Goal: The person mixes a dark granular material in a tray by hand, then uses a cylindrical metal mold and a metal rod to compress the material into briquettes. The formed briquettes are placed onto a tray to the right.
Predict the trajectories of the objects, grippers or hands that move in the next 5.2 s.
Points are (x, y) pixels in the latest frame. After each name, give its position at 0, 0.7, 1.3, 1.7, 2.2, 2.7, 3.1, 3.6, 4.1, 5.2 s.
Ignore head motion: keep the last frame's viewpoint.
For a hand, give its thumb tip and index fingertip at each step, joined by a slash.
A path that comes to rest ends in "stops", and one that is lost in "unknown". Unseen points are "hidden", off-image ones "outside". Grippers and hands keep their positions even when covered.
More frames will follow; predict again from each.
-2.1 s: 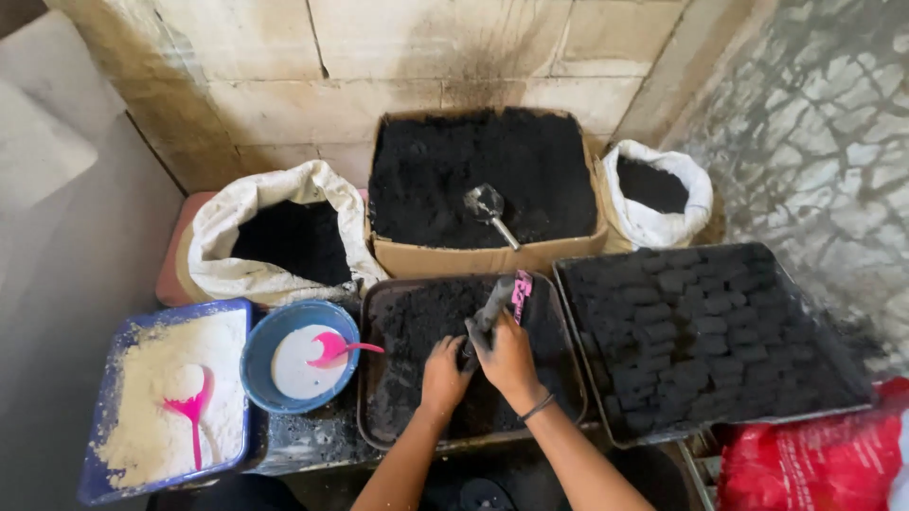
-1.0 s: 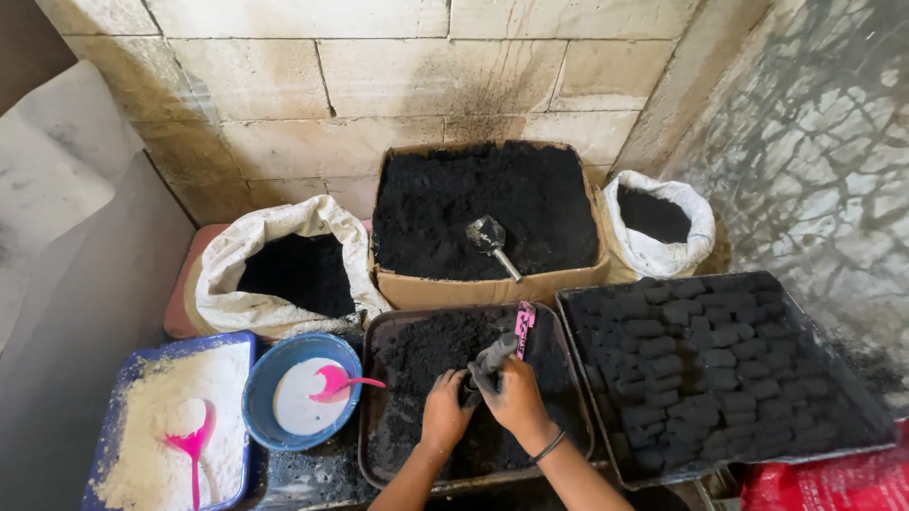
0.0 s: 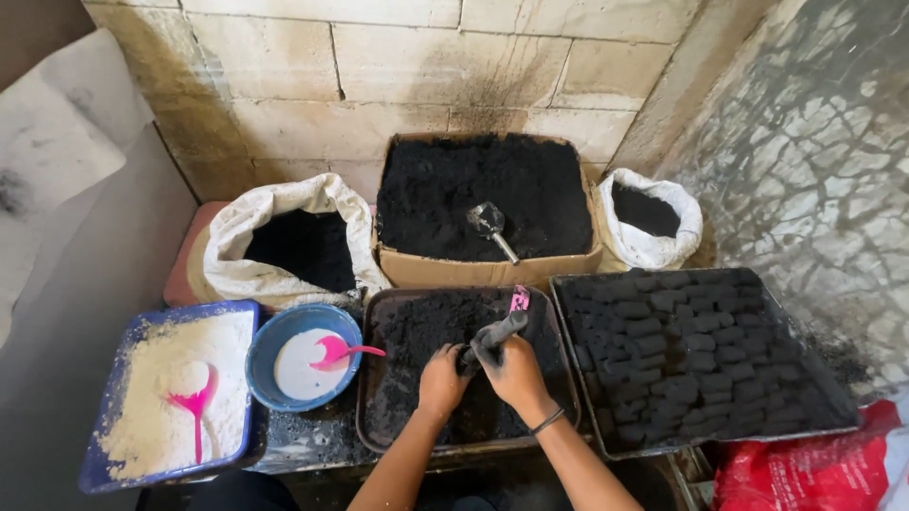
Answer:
long dark metal rod: (493, 338) (495, 318) (490, 318) (487, 320) (479, 318) (486, 316) (469, 313) (480, 317) (490, 318) (496, 317)
right hand: (474, 341)/(481, 349) (477, 324)/(487, 329) (472, 325)/(481, 332) (470, 324)/(480, 332) (463, 329)/(476, 330) (472, 325)/(480, 327) (458, 327)/(469, 324) (464, 327)/(475, 330) (471, 323)/(482, 329) (478, 321)/(488, 324)

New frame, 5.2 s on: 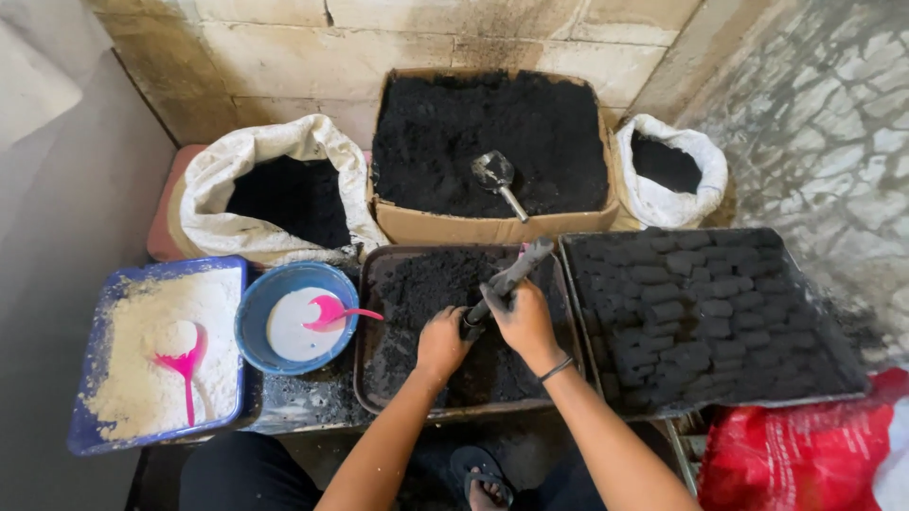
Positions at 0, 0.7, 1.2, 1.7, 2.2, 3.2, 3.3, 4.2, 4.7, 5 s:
long dark metal rod: (503, 285) (499, 284) (497, 285) (499, 288) (493, 289) (505, 403) (493, 404) (488, 389) (529, 384) (510, 388)
cylindrical metal mold: (470, 326) (472, 327) (470, 327) (470, 329) (470, 326) (458, 308) (456, 309) (466, 304) (473, 290) (483, 269)
left hand: (472, 334)/(467, 312) (473, 337)/(467, 315) (471, 334)/(465, 313) (471, 339)/(465, 316) (473, 337)/(465, 314) (440, 284)/(434, 307) (444, 284)/(441, 304) (457, 276)/(465, 295) (463, 262)/(470, 274) (489, 256)/(499, 261)
right hand: (483, 290)/(493, 294) (482, 294)/(490, 295) (481, 294)/(493, 299) (485, 299)/(494, 302) (478, 299)/(485, 304) (517, 405)/(502, 380) (484, 391)/(491, 366) (478, 374)/(510, 365) (531, 360)/(531, 349) (513, 384)/(501, 379)

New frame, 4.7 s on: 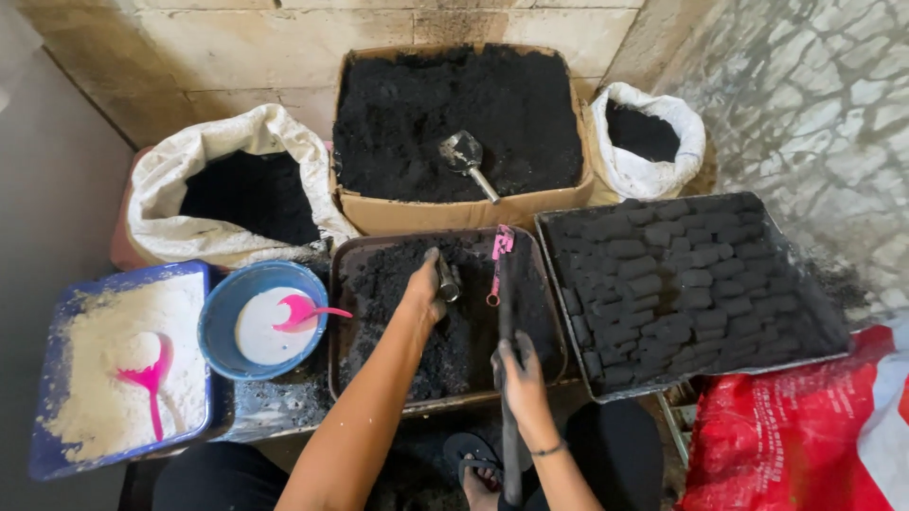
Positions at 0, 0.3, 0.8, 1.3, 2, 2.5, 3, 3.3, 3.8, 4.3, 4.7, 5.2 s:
long dark metal rod: (507, 369) (485, 376) (483, 377) (488, 396) (492, 421) (437, 310) (467, 321) stops
cylindrical metal mold: (445, 277) (452, 254) (455, 252) (472, 278) (485, 320) (385, 231) (386, 295) (377, 297) (382, 310) stops
black cylindrical briquette: hidden hidden hidden hidden hidden (502, 294) (502, 294) (502, 292) (499, 289) (479, 302) (492, 306) (558, 306)
left hand: (434, 248)/(442, 260) (458, 240)/(469, 245) (460, 238)/(449, 254) (481, 271)/(482, 275) (504, 315)/(491, 319) (394, 219)/(371, 224) (398, 304)/(371, 295) (402, 308)/(367, 296) (427, 299)/(403, 285) (478, 283)/(477, 286) (502, 288)/(480, 296) (507, 303)/(497, 298)
right hand: (506, 344)/(507, 333) (485, 372)/(474, 368) (481, 367)/(463, 364) (483, 363)/(466, 360) (475, 362)/(476, 377) (447, 350)/(460, 337) (466, 316)/(471, 298) (485, 296)/(517, 294) (490, 296)/(507, 292) (464, 329)/(493, 278) (483, 331)/(502, 280) (562, 332)/(552, 275)

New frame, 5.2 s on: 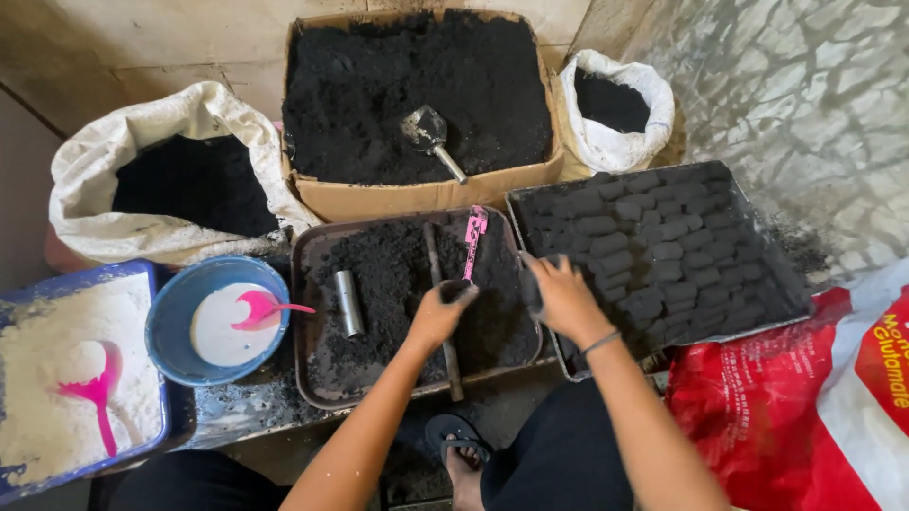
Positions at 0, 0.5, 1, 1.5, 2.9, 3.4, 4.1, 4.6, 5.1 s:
long dark metal rod: (443, 312) (443, 312) (440, 313) (466, 288) (439, 284) (433, 292) stops
cylindrical metal mold: (348, 304) (348, 304) (345, 299) (383, 295) (407, 304) stops
black cylindrical briquette: (530, 290) (542, 288) (553, 286) stops
left hand: (476, 290)/(467, 284) (392, 286)/(388, 283) (359, 315)/(325, 299) (371, 292)/(358, 306) (412, 317)/(397, 295) stops
right hand: (535, 315)/(522, 257) (555, 300)/(532, 266) (442, 351)/(459, 318) (499, 324)/(498, 302) (432, 279)/(435, 263) (433, 304)/(406, 270) (425, 281)/(430, 252) (411, 294)/(409, 272) (423, 323)/(417, 285)

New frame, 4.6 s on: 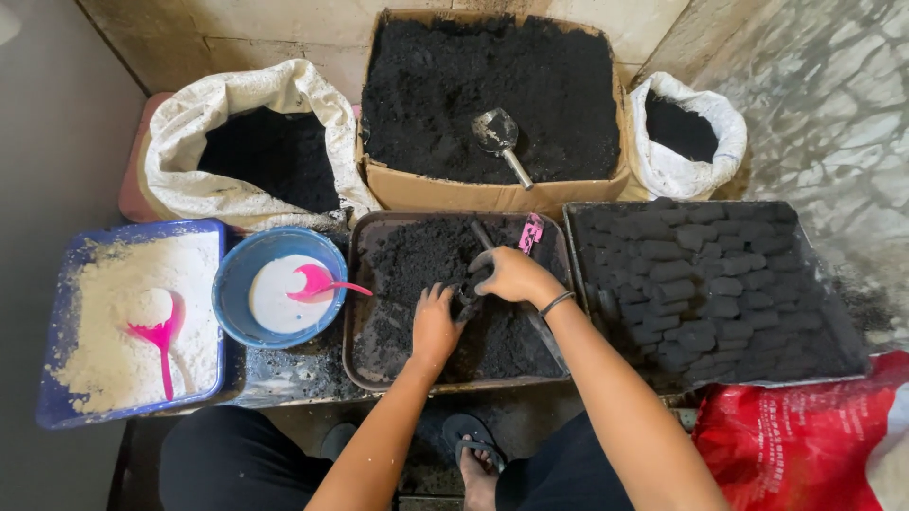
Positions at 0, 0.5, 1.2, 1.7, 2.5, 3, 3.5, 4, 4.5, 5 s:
long dark metal rod: (527, 304) (527, 304) (527, 304) (527, 304) (527, 304) (527, 304) (527, 304) (527, 304) (522, 288) (555, 277)
left hand: (468, 313)/(453, 291) (465, 315)/(453, 286) (476, 309)/(465, 274) (469, 308)/(461, 282) (453, 325)/(442, 266) (433, 289)/(424, 276) (469, 253)/(457, 263) (468, 311)/(465, 279) stops
right hand: (473, 290)/(472, 269) (481, 321)/(477, 283) (490, 290)/(489, 277) (478, 283)/(472, 264) (467, 330)/(475, 291) (495, 295)/(497, 280) (483, 277)/(484, 264) (469, 289)/(468, 278) (542, 327)/(545, 300) (535, 278)/(528, 260)

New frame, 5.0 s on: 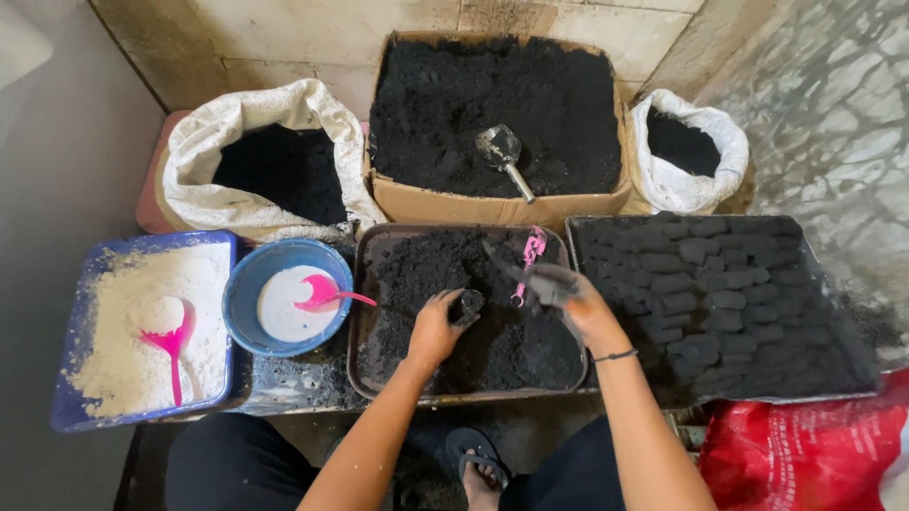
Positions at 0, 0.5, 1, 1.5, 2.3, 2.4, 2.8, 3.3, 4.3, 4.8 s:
long dark metal rod: (537, 284) (529, 255) (531, 260) (483, 256) (497, 274) (502, 272) (478, 291) (477, 259) (493, 280) (489, 267)
right hand: (534, 290)/(528, 272) (517, 253)/(524, 249) (507, 261)/(522, 265) (475, 271)/(488, 277) (486, 261)/(499, 271) (488, 259)/(502, 270) (471, 289)/(481, 297) (470, 277)/(484, 283) (479, 277)/(492, 285) (475, 286)/(480, 288)

